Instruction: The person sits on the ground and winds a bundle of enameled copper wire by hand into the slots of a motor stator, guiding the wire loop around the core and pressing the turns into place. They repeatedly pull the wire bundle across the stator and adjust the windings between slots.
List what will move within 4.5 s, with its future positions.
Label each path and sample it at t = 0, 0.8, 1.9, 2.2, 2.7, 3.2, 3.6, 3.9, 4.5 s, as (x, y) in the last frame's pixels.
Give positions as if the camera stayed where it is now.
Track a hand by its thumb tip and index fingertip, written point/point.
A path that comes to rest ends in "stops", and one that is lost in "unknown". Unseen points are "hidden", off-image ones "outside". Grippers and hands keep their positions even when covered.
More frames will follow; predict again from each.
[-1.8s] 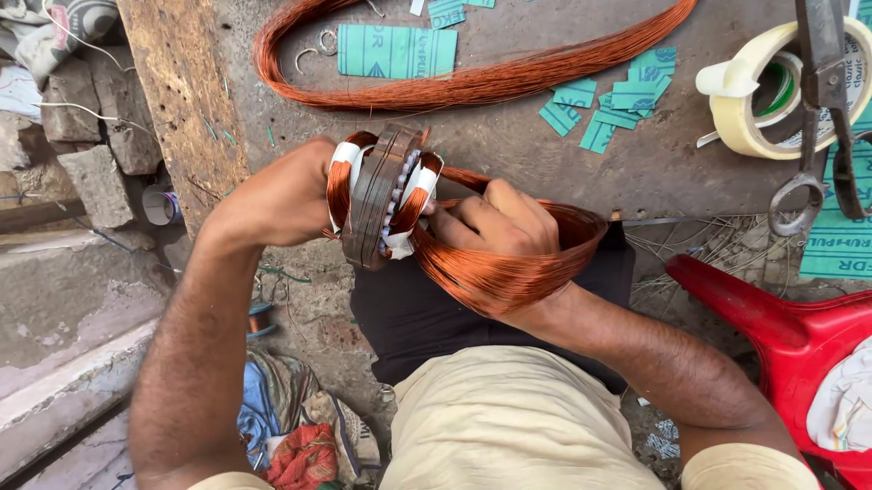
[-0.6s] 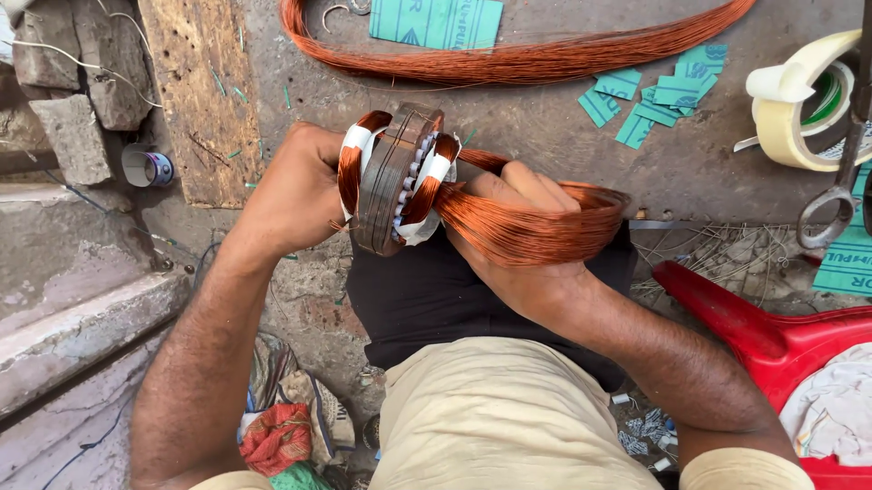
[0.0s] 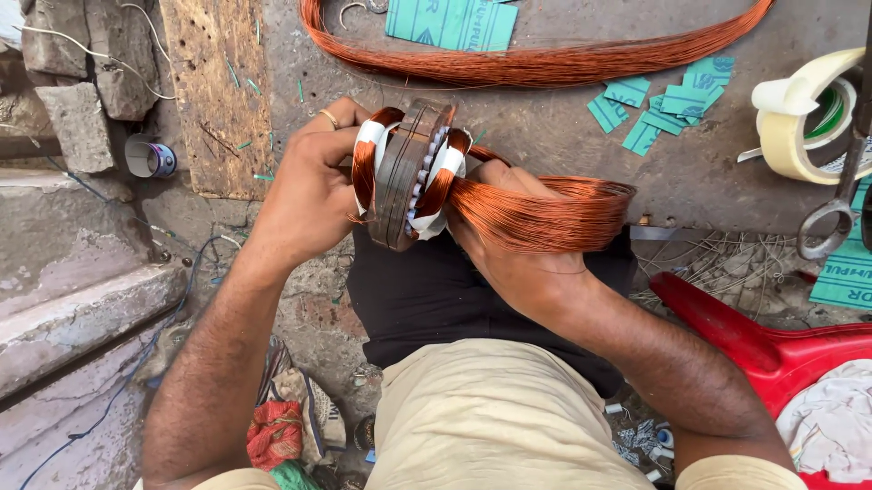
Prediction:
motor stator with copper windings: (410, 174) (413, 172) (408, 172) (410, 170) (404, 165) (397, 173) (391, 176) (379, 170) (389, 165)
short copper wire coil: (538, 211) (541, 201) (535, 189) (537, 190) (535, 184) (531, 189) (524, 195) (519, 188) (526, 187)
left hand: (401, 175)/(402, 151) (390, 175)/(394, 157) (370, 169)/(364, 164) (380, 163)/(369, 152) (375, 168)/(364, 170) (367, 170)/(355, 170) (357, 163)/(344, 164) (358, 152)/(351, 148) (360, 161)/(348, 163)
right hand: (462, 212)/(455, 200) (458, 214)/(459, 200) (448, 210)/(465, 196) (447, 206)/(466, 199) (449, 198)/(463, 190) (440, 204)/(445, 185) (431, 203)/(431, 186) (428, 196)/(450, 191) (443, 184)/(481, 175)

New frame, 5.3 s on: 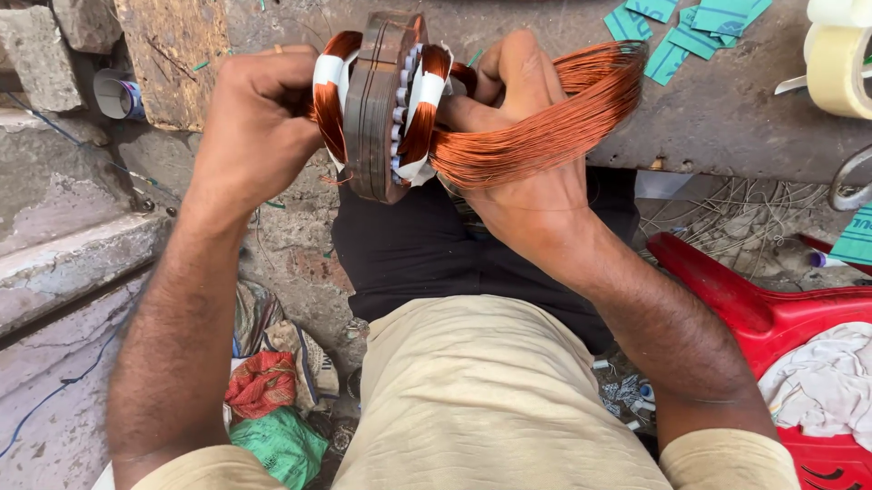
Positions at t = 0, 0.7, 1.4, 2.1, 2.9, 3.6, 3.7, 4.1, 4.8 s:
motor stator with copper windings: (383, 108) (371, 91) (370, 100) (375, 82) (392, 79) (387, 86) (387, 86) (378, 79) (397, 85)
short copper wire coil: (540, 128) (535, 115) (534, 126) (542, 94) (540, 113) (532, 113) (537, 111) (531, 104) (557, 109)
small green insulation paper piece: (665, 61) (665, 61) (665, 61) (665, 61) (665, 61) (665, 61) (665, 61) (640, 136) (506, 249)
left hand: (343, 111)/(344, 102) (353, 107)/(352, 86) (351, 107)/(339, 84) (349, 93)/(328, 71) (368, 87)/(342, 69) (355, 97)/(345, 76) (353, 91)/(344, 75) (331, 110)/(316, 71) (487, 262)/(497, 232)
right hand: (429, 139)/(437, 119) (460, 112)/(446, 99) (436, 119)/(465, 70) (477, 96)/(474, 85) (476, 138)/(466, 91) (611, 311)/(603, 313) (649, 199)/(646, 192) (645, 157)/(651, 127) (520, 265)/(519, 240)

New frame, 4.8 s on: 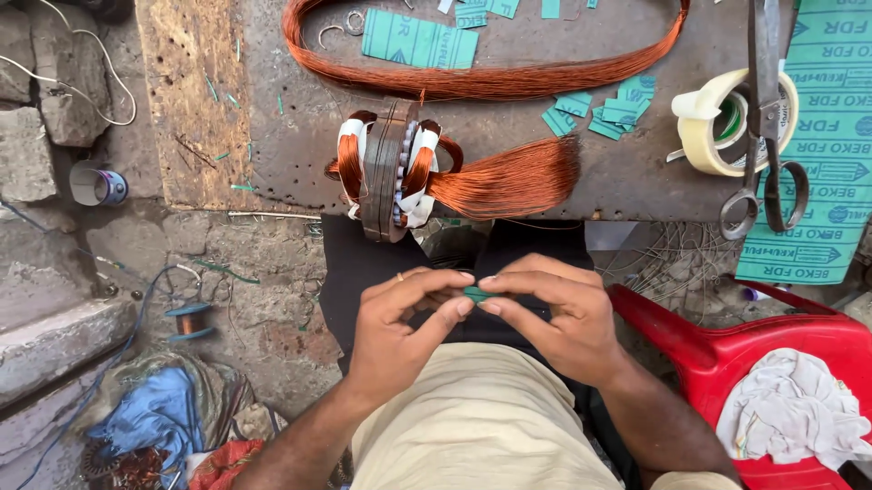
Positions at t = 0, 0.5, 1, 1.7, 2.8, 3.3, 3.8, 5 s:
small green insulation paper piece: (477, 293) (474, 313) hidden hidden hidden hidden hidden hidden
left hand: (463, 304)/(468, 279) (462, 322)/(459, 300) (303, 233)/(303, 225) (366, 185)/(351, 141) (386, 182)/(358, 136) (374, 176)/(352, 171) (352, 178)/(337, 170) (335, 174)/(345, 151)
right hand: (490, 305)/(487, 283) (475, 318)/(477, 295) (448, 218)/(443, 198) (438, 212)/(427, 193) (450, 227)/(436, 203) (469, 228)/(451, 203) (470, 220)/(443, 201) (445, 178)/(454, 163)

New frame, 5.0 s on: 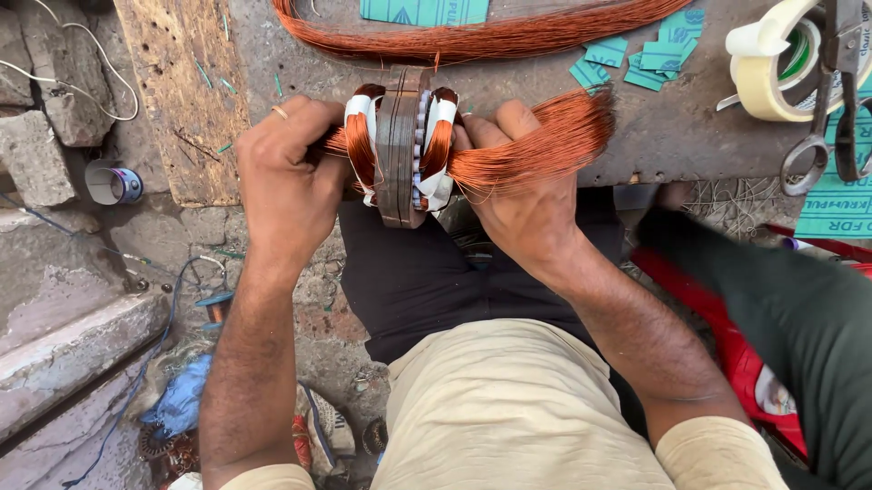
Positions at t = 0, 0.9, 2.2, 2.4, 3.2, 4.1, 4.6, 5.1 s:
motor stator with copper windings: (401, 147) (411, 152) (404, 185) (386, 178) (395, 162) (391, 163) (393, 167) (395, 171)
short copper wire coil: (531, 144) (530, 151) (488, 226) (482, 232) (503, 220) (490, 217) (483, 239) (489, 236)
left hand: (333, 144)/(342, 117) (361, 145)/(358, 105) (363, 158)/(364, 126) (353, 144)/(360, 136) (357, 130)/(358, 136) (358, 122)/(355, 117) unknown
right hand: (455, 140)/(463, 122) (418, 206)/(415, 156) (483, 176)/(476, 159) (476, 177)/(467, 156) (527, 180)/(530, 173) (504, 168)/(492, 157) (473, 163)/(459, 163) (487, 214)/(489, 194)

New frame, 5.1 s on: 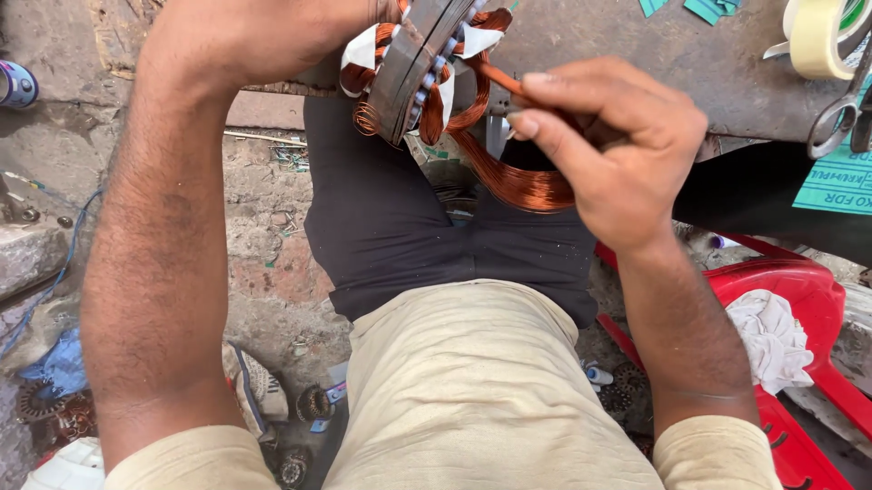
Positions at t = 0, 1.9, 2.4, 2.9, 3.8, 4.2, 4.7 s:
motor stator with copper windings: (416, 65) (411, 64) (399, 70) (391, 59) (392, 50) (391, 44) (386, 43)
right hand: (524, 112)/(536, 82) (497, 76)/(488, 57) (512, 54)/(497, 31) (491, 45)/(483, 8) (471, 52)/(484, 44) (472, 37)/(482, 18) (473, 42)/(485, 31)

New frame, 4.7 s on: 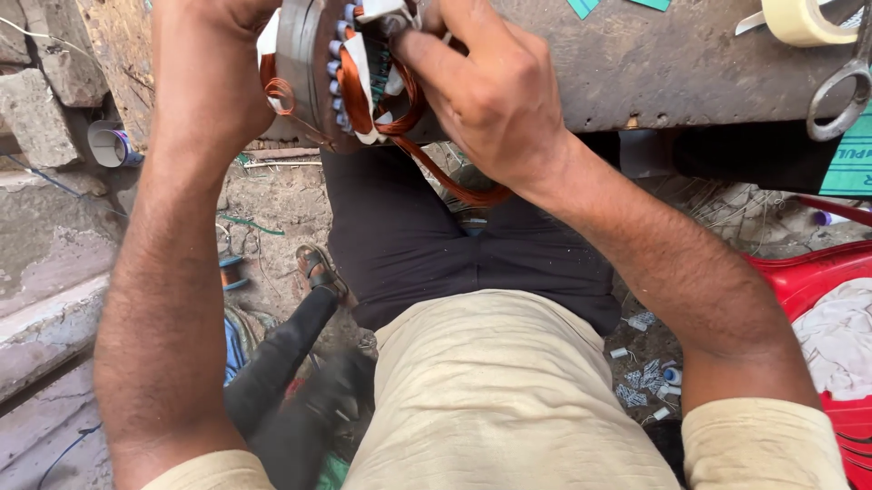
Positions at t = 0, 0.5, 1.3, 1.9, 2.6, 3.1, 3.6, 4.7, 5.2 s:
motor stator with copper windings: (324, 68) (328, 72) (341, 55) (344, 69) (316, 62) (316, 62) (336, 45) (358, 10) (369, 30)
short copper wire coil: (456, 161) (450, 162) (467, 132) (473, 128) (459, 147) stops
small green insulation paper piece: (582, 5) (582, 5) (567, 6) (580, 78) (430, 189) (428, 256) hidden hidden hidden
left hand: (295, 47)/(318, 7) (305, 10)/outside (338, 3)/outside (340, 23)/outside (423, 198)/(419, 161) (432, 262)/(406, 237) outside outside outside
right hand: (405, 52)/(410, 39) (413, 59)/(415, 46) (568, 53)/(575, 25) (597, 90)/(609, 84) (454, 212)/(459, 163) (459, 257)/(461, 226) (421, 48)/(419, 22) (412, 39)/(438, 26) (404, 24)/(450, 20)

